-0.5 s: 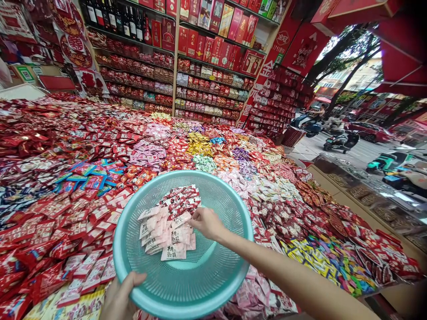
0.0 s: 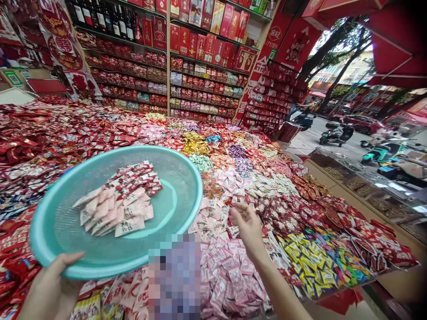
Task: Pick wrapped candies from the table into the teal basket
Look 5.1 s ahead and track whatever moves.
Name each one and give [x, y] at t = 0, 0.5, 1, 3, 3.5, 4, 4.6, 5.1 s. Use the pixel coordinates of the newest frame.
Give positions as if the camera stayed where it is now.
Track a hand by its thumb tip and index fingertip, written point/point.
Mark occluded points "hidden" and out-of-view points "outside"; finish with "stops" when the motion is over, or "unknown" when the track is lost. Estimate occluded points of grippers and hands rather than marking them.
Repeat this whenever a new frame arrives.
teal plastic basket: [117, 212] [109, 205] [128, 219] [127, 224] hidden hidden [124, 229] [144, 231]
pale pink candy packet: hidden hidden hidden hidden [200, 216] [203, 218] [220, 217] [228, 219]
left hand: [87, 252]/[83, 237] [87, 248]/[84, 233] [105, 256]/[103, 244] [109, 264]/[102, 251] unknown
right hand: [233, 207]/[234, 204] [223, 232]/[223, 230] [192, 225]/[194, 218] [215, 205]/[211, 201] [202, 225]/[201, 218] [203, 226]/[203, 211] [221, 208]/[221, 209] [233, 203]/[228, 209]

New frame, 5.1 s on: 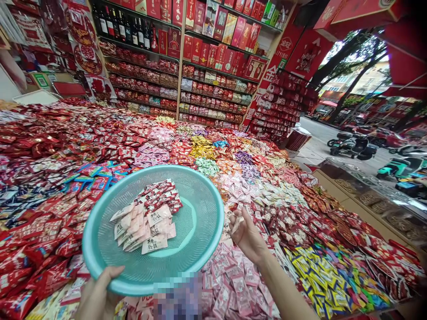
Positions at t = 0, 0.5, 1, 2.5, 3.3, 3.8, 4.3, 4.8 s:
teal plastic basket: [153, 229] [186, 241] [194, 244] [190, 246] hidden hidden [124, 227] [152, 228]
pale pink candy packet: [236, 224] [200, 221] [192, 243] [176, 251] hidden hidden hidden hidden
pale pink candy packet: hidden hidden hidden hidden hidden [216, 226] [222, 222] [217, 200]
left hand: [129, 269]/[120, 259] [152, 265]/[146, 250] [159, 266]/[153, 249] [157, 268]/[152, 259] unknown
right hand: [242, 208]/[236, 214] [201, 210]/[207, 218] [188, 243]/[197, 241] [183, 256]/[181, 240] [225, 213]/[223, 209] [218, 229]/[219, 224] [225, 224]/[226, 222] [226, 202]/[226, 199]

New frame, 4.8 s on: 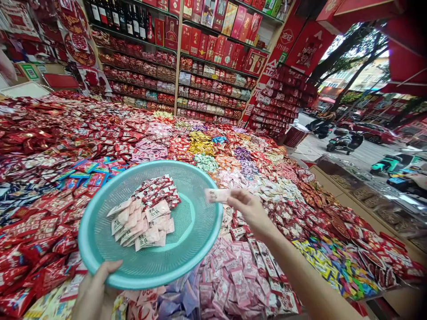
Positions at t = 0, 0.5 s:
teal plastic basket: [151, 225] [180, 233]
pale pink candy packet: [217, 196] [181, 223]
left hand: [127, 265]/[119, 248] [149, 258]/[143, 243]
right hand: [226, 198]/[225, 195] [191, 225]/[191, 222]

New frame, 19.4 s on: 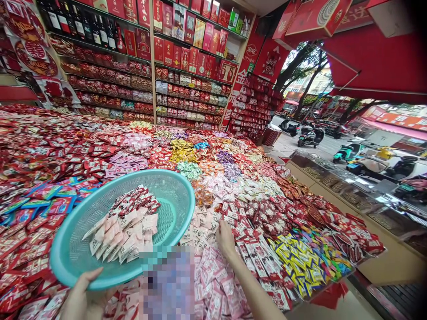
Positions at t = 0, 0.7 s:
right hand: [220, 230]/[216, 222] [208, 227]/[207, 225]

